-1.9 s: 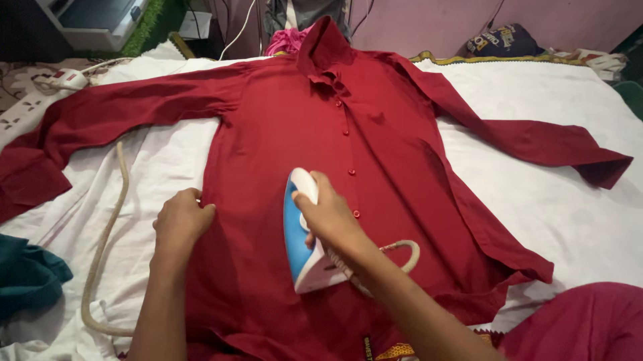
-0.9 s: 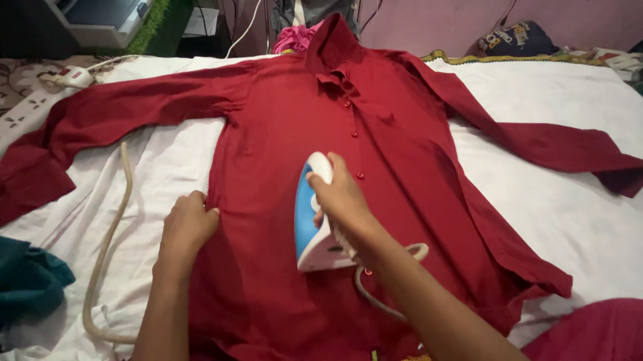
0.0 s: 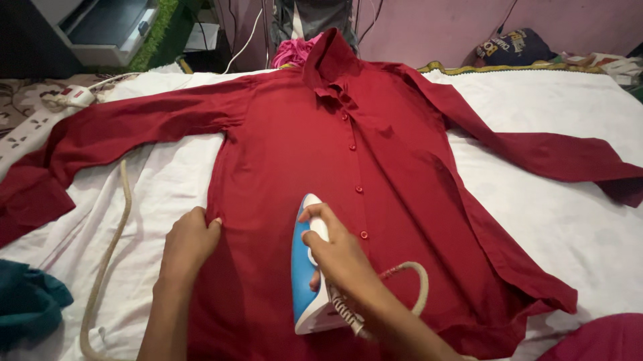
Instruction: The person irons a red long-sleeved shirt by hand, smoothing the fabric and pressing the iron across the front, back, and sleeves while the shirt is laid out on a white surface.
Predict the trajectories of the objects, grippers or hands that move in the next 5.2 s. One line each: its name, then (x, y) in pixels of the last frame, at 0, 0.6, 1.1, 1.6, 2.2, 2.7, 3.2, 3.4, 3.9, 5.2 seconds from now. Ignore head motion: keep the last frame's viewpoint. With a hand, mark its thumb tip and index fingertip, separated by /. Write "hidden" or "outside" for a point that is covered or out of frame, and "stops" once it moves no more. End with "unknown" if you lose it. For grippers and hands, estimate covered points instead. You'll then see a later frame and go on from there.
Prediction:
blue and white iron: (318, 271) (311, 215) (495, 184) (570, 213) (535, 219) stops
red long-sleeved shirt: (340, 186) (337, 186) (338, 184) (344, 182) (341, 185) (332, 176) (320, 173) (322, 171) (319, 182) (319, 188)
left hand: (218, 219)/(205, 225) (213, 213)/(203, 215) (216, 212)/(206, 213) (230, 208)/(213, 211) (248, 198)/(249, 208) (235, 139)/(236, 135) (235, 140)/(229, 142) (224, 188)/(218, 191) (201, 236)/(202, 243) (333, 336)/(326, 264)
right hand: (307, 235)/(302, 222) (294, 190)/(300, 166) (515, 164)/(503, 170) (615, 193)/(602, 202) (432, 161)/(450, 178) (416, 116)/(418, 110) (396, 126)/(411, 101) (372, 249)/(364, 221) (399, 304)/(392, 286) (376, 337)/(358, 296)

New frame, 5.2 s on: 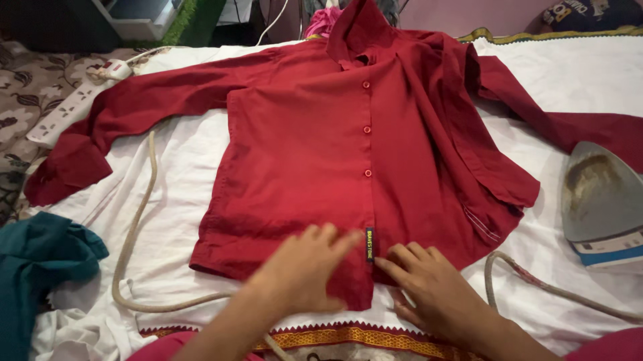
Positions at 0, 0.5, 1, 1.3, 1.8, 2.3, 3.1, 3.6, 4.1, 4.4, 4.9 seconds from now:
blue and white iron: (603, 206) (603, 206) (595, 205) (604, 195) (448, 203) (392, 243) (408, 219) (423, 228) (398, 266) (377, 279) (356, 276)
left hand: (349, 295)/(348, 227) (303, 185)/(295, 179) (240, 185)/(215, 168) (222, 188)/(208, 188) (212, 190)/(197, 181) (212, 186)/(193, 175) (396, 271)/(400, 262) (321, 273)/(333, 254) (297, 293)/(311, 282) (280, 270)/(278, 245) (272, 209)/(262, 191)
right hand: (393, 302)/(378, 261) (423, 308)/(406, 283) (539, 253)/(540, 228) (567, 231)/(571, 210) (457, 202)/(446, 166) (379, 249)/(364, 220) (388, 196)/(395, 173) (404, 203)/(407, 177) (382, 253)/(372, 220) (361, 265)/(354, 231) (342, 263)/(340, 230)

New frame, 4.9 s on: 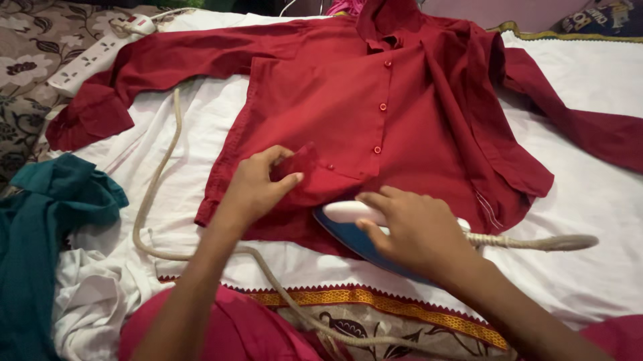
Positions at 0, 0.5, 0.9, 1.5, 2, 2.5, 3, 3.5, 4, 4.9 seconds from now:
blue and white iron: (382, 236) (386, 238) (348, 235) (340, 242) (308, 224) (294, 211) (382, 220) (334, 222) (457, 213) (453, 124)
red long-sleeved shirt: (364, 133) (365, 134) (362, 133) (366, 133) (366, 121) (371, 118) (367, 117) (376, 118) (378, 119) (366, 128)
left hand: (296, 175)/(286, 158) (232, 207)/(219, 207) (221, 193)/(199, 167) (254, 182)/(261, 165) (233, 162)/(237, 136) (225, 156)/(226, 131) (235, 148)/(247, 144) (247, 149)/(250, 139) (338, 221)/(350, 212) (360, 237)/(368, 213)
right hand: (364, 226)/(362, 198) (370, 228)/(367, 198) (325, 229)/(326, 200) (322, 244)/(321, 216) (282, 221)/(284, 209) (263, 203)/(271, 193) (370, 195)/(375, 179) (313, 229)/(313, 207) (451, 186)/(451, 168) (454, 84)/(470, 62)

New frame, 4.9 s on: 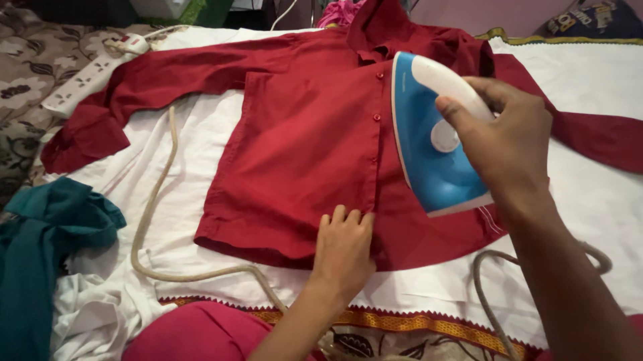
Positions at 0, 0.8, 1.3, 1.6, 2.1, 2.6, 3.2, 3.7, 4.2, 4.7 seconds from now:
blue and white iron: (442, 138) (452, 130) (402, 154) (418, 148) (462, 136) (420, 138) (312, 177) (312, 220) (304, 239) (284, 234)
red long-sleeved shirt: (357, 142) (351, 146) (342, 149) (345, 147) (355, 143) (352, 147) stops
left hand: (355, 252)/(363, 227) (374, 214)/(357, 194) (222, 223)/(204, 197) (276, 185)/(266, 157) (365, 179)/(383, 169) (302, 183)/(286, 168) (318, 273)/(329, 262) (221, 198)/(203, 191) (212, 239)/(208, 235) (199, 259)/(198, 259)
right hand: (441, 99)/(455, 78) (456, 89)/(475, 72) (401, 116)/(408, 100) (416, 113)/(426, 98) (463, 103)/(479, 88) (414, 104)/(423, 88) (284, 147)/(290, 134) (282, 200)/(287, 179) (273, 221)/(279, 200) (251, 213)/(262, 192)

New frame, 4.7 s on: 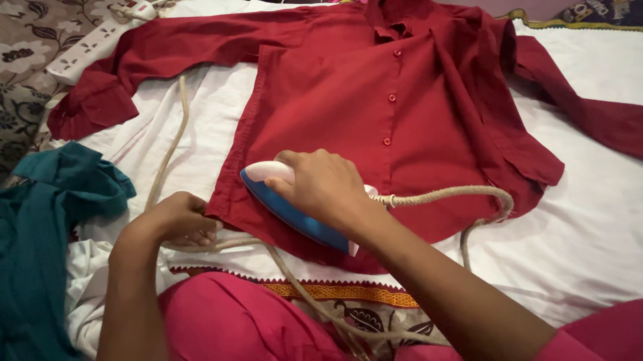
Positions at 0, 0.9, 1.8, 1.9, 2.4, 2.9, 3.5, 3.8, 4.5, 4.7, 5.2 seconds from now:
blue and white iron: (301, 206) (296, 224) (271, 217) (270, 218) (332, 202) (297, 174) (307, 202) (277, 183) (331, 182) (342, 175) (352, 237)
red long-sleeved shirt: (372, 125) (369, 125) (374, 118) (374, 118) (374, 118) (369, 112) (368, 116) (371, 122) stops
left hand: (212, 230)/(211, 231) (196, 229)/(194, 223) (176, 198)/(180, 198) (180, 198)/(183, 200) (231, 139)/(223, 145) (235, 121)/(231, 123) (235, 132)/(231, 137) (224, 118)/(224, 126) (274, 131)/(279, 123) (276, 132)/(282, 128) (295, 157)/(289, 137)
right hand: (270, 183)/(280, 164) (264, 207)/(272, 182) (232, 212)/(241, 185) (232, 214)/(240, 186) (299, 185)/(318, 173) (257, 157)/(279, 149) (277, 190)/(293, 175) (236, 164)/(256, 155) (309, 150)/(329, 140) (318, 140)/(337, 132) (329, 221)/(333, 199)

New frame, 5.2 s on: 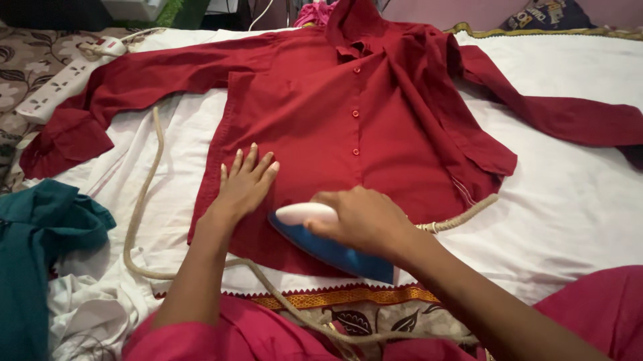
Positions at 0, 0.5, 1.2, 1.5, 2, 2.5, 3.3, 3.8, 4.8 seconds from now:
blue and white iron: (334, 239) (311, 233) (334, 252) (326, 210) (345, 230) (343, 211) (347, 218) (347, 214) (340, 217)
left hand: (275, 171)/(268, 153) (269, 161)/(265, 152) (257, 144)/(258, 141) (263, 150)/(261, 145) (280, 186)/(269, 148) stops
right hand: (310, 226)/(313, 205) (282, 218)/(301, 204) (306, 243)/(316, 220) (302, 180)/(329, 171) (331, 190)/(348, 193) (332, 163)/(330, 146) (341, 170)/(337, 157) (339, 167)/(331, 154) (325, 181)/(315, 167)

